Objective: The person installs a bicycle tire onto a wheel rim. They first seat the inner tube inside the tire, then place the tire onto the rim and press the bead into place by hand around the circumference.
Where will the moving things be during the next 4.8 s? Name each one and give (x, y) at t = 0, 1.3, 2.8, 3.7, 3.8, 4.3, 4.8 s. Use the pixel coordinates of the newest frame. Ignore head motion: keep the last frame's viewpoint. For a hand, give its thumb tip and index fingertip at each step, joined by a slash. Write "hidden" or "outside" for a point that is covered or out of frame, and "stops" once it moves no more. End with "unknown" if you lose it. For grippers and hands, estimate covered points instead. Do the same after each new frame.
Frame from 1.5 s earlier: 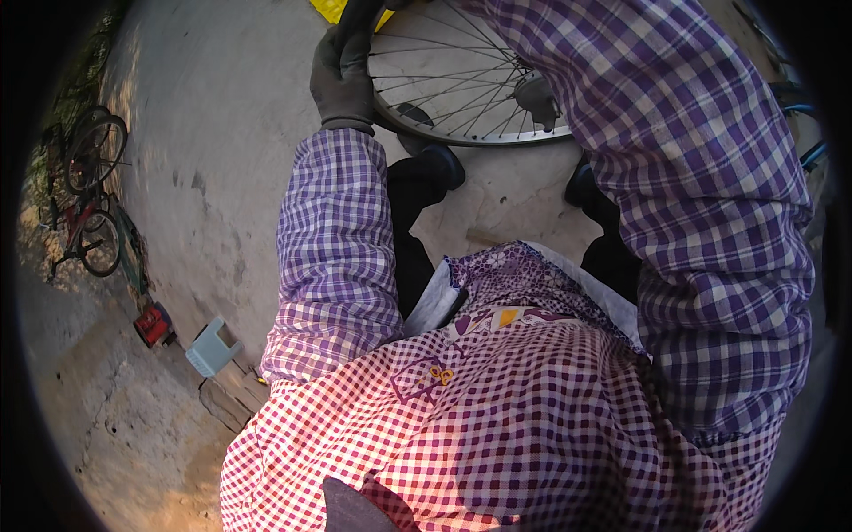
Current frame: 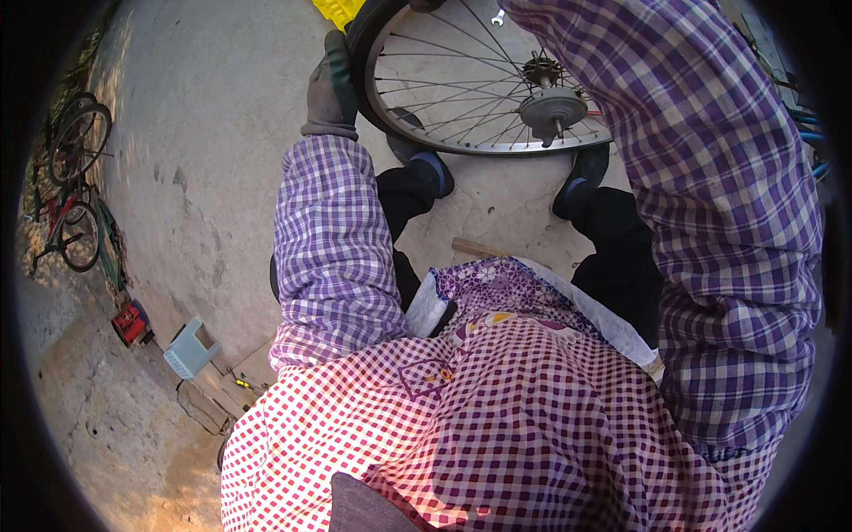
spoked bicycle wheel with black tire: (546, 93) (371, 62) (351, 39) (326, 40) (323, 36) (308, 34) (301, 29)
left hand: (339, 40)/(353, 40) (220, 63)/(249, 55) (197, 72)/(228, 61) (209, 52)/(205, 46) (208, 52)/(201, 43) (208, 37)/(197, 34) (192, 36)/(181, 34)
right hand: outside (235, 17)/(240, 2) outside (219, 11)/outside (215, 10)/outside (214, 6)/outside outside

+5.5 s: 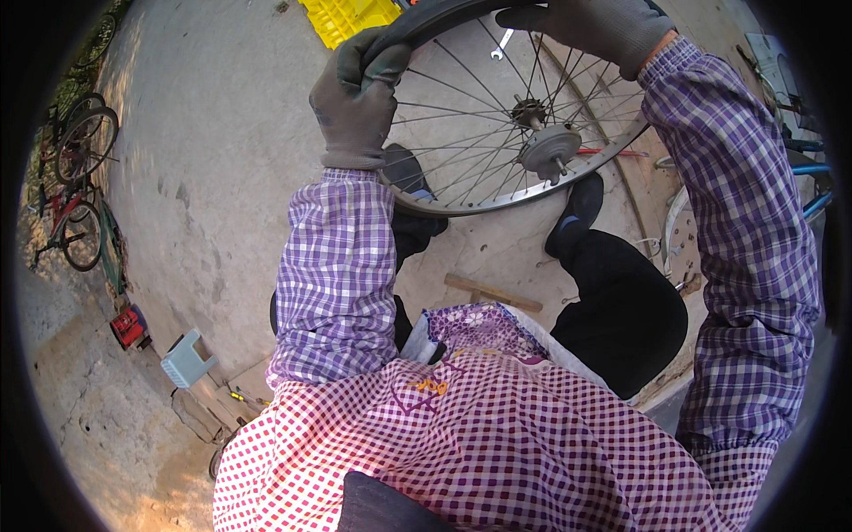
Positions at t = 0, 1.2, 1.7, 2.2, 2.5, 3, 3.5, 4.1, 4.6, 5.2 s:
spoked bicycle wheel with black tire: (538, 128) (530, 118) (533, 113) (530, 116) (526, 122) (522, 129) (523, 138) stops
left hand: (404, 50)/(388, 41) (390, 29)/(362, 6) (382, 16)/outside (374, 17)/(350, 2) (371, 21)/(351, 9) (389, 28)/(374, 18) (404, 41)/(392, 30) (402, 68)/(379, 36) (413, 66)/(395, 45) (424, 49)/(388, 13)
right hand: (511, 16)/outside (468, 1)/outside outside outside (441, 1)/outside (449, 12)/outside (455, 31)/outside (437, 33)/(472, 7) (474, 39)/(494, 6) (463, 19)/outside

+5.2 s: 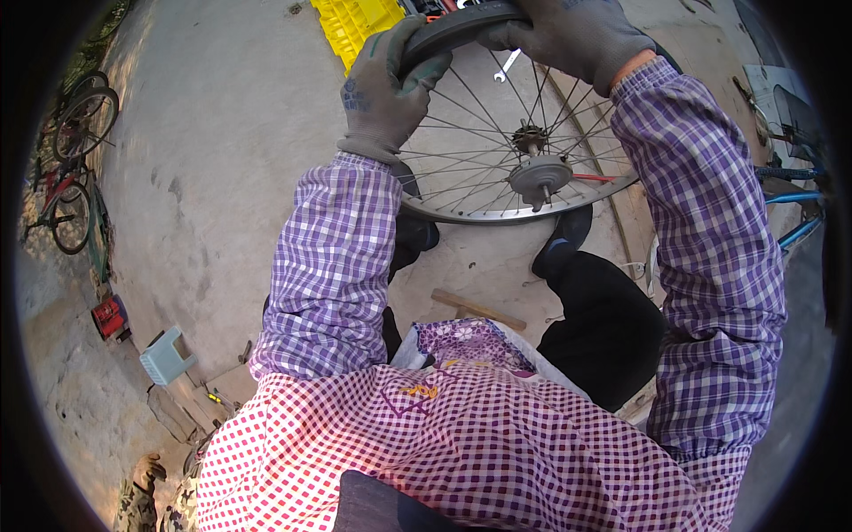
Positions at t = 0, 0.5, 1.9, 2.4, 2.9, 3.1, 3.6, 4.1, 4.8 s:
spoked bicycle wheel with black tire: (534, 154) (530, 152) (528, 154) (495, 166) (484, 162) (473, 163) (490, 161) (492, 166) (495, 167)
left hand: (451, 59)/(423, 19) (442, 40)/(420, 20) (439, 44)/(411, 4) (434, 65)/(413, 34) (416, 50)/(397, 29) (402, 55)/(383, 34) (411, 46)/(392, 28) (410, 49)/(399, 34) (403, 43)/(396, 32)
right hand: (493, 36)/(527, 8) (486, 29)/(522, 11) (570, 27)/(555, 17) (529, 49)/(516, 38) (510, 35)/(498, 20) (489, 44)/(484, 19) (512, 54)/(503, 21) (516, 66)/(507, 29) (455, 52)/(466, 15)

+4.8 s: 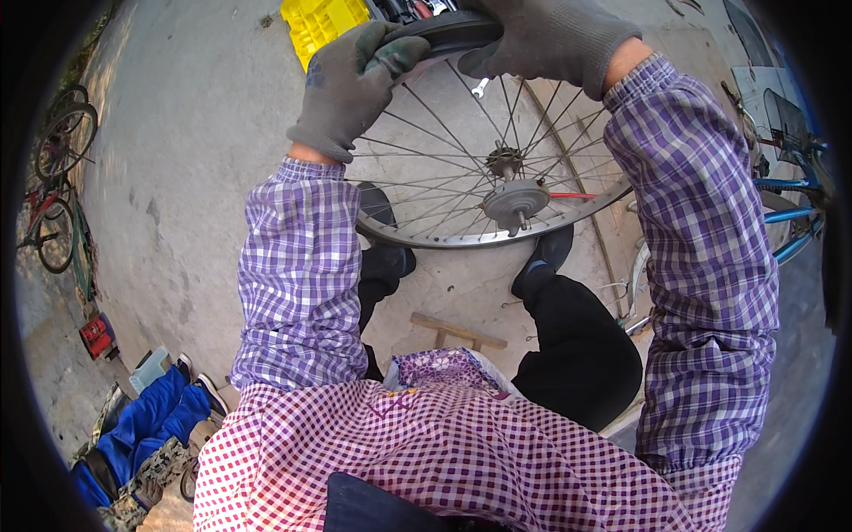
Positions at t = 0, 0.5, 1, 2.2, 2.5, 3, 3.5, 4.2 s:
spoked bicycle wheel with black tire: (510, 178) (510, 187) (515, 196) (507, 150) (495, 150) (491, 148) (496, 150) (485, 161)
red tire lever: (575, 196) (575, 196) (575, 196) (575, 196) (575, 196) (575, 196) (604, 187) (631, 128)
left hand: (424, 48)/(413, 39) (418, 54)/(414, 42) (425, 101)/(418, 67) (450, 65)/(440, 49) (413, 57)/(398, 46) (387, 58)/(373, 47) (385, 62)/(372, 54) (379, 75)/(366, 67)
right hand: (476, 60)/(486, 26) (431, 57)/(464, 33) (440, 83)/(461, 59) (580, 97)/(586, 95) (574, 189)/(578, 183) (580, 186)/(580, 185) (590, 180)/(588, 182) (621, 166)/(621, 139)

